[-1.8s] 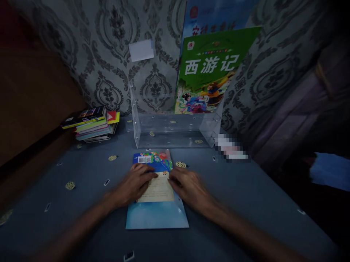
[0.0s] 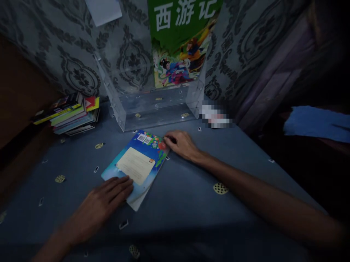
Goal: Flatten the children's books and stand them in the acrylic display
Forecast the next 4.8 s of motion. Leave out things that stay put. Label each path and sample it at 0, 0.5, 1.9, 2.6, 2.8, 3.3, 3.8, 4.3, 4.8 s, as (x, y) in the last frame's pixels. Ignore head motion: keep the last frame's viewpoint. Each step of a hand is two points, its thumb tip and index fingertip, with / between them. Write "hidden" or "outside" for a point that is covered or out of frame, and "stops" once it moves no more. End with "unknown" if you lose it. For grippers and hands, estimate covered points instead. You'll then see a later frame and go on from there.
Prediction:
left hand: (117, 196)/(136, 185) (152, 183)/(151, 168) (159, 166)/(159, 168) stops
right hand: (166, 139)/(164, 142) (169, 152)/(165, 153) (178, 153)/(174, 157) (176, 156)/(171, 158) (176, 156)/(171, 157) (176, 157)/(174, 163) (178, 162)/(186, 168) (176, 167)/(175, 170) (177, 164)/(171, 158)

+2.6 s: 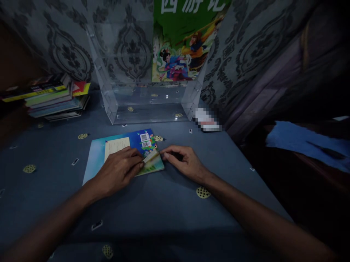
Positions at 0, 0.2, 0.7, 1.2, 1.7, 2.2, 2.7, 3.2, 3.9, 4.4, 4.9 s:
right hand: (164, 154)/(158, 155) (164, 154)/(158, 155) (163, 155)/(161, 161) (164, 161)/(172, 167) (162, 166)/(161, 168) (163, 163)/(158, 155) (163, 163)/(159, 161) (163, 168)/(161, 171) (169, 169)/(162, 171) (168, 163)/(156, 152) (166, 172)/(157, 172)

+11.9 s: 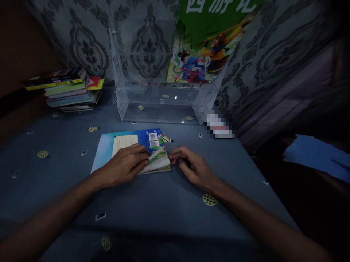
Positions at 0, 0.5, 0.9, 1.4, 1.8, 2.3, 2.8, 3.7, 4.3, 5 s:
blue children's book with carp cover: (132, 151) (131, 152) (132, 151) (131, 152) (132, 152) (132, 151) (131, 154) (126, 179) (105, 220) (131, 152)
left hand: (149, 161)/(150, 163) (150, 161)/(150, 163) (149, 160)/(151, 163) (149, 161)/(150, 164) (150, 161)/(150, 166) (149, 162)/(151, 164) (150, 173)/(154, 165) (103, 167)/(108, 154) (82, 190)/(97, 179) (112, 125)/(109, 108)
right hand: (180, 161)/(167, 157) (178, 161)/(165, 166) (179, 162)/(166, 168) (179, 162)/(164, 165) (180, 162)/(170, 168) (179, 162)/(168, 170) (177, 167)/(161, 168) (156, 220)/(159, 185) (167, 260)/(150, 236) (156, 175)/(158, 182)

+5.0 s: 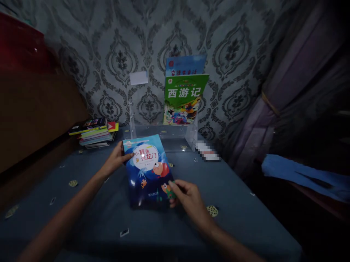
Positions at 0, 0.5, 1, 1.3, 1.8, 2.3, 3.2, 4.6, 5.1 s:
blue children's book with carp cover: (149, 172) (140, 177) (142, 175) (142, 171) (145, 167) (147, 165) (141, 181) (142, 180) (137, 186)
left hand: (136, 155)/(132, 145) (135, 161)/(133, 156) (146, 172)/(147, 163) (145, 169)/(146, 160) (155, 197)/(155, 185) (150, 190)/(155, 185) (113, 208)/(131, 192) (145, 171)/(145, 165) (130, 169)/(126, 169)
right hand: (167, 182)/(168, 193) (150, 190)/(155, 197) (154, 185)/(158, 192) (154, 181)/(156, 189) (158, 184)/(162, 189) (162, 187)/(161, 187) (173, 166)/(170, 166) (168, 189)/(166, 192) (156, 169)/(154, 165)

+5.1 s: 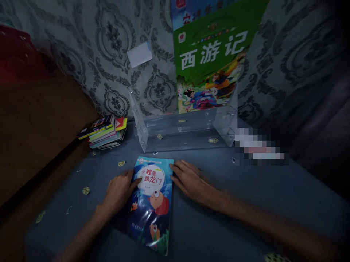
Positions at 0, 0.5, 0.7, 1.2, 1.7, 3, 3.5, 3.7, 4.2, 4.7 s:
blue children's book with carp cover: (148, 199) (152, 185) (152, 186) (153, 185) (153, 185) (152, 185) (151, 183) (152, 185) stops
left hand: (138, 178)/(135, 176) (140, 169)/(135, 172) (138, 166)/(137, 169) (114, 143)/(119, 143) (92, 166)/(92, 161) (135, 167)/(138, 160) stops
right hand: (171, 176)/(169, 170) (167, 163)/(165, 156) (166, 162)/(165, 153) (166, 163)/(165, 154) (166, 164)/(166, 155) (163, 168)/(164, 154) (165, 165)/(163, 154) (165, 170)/(163, 158) (166, 198)/(164, 177) (161, 167)/(162, 154)

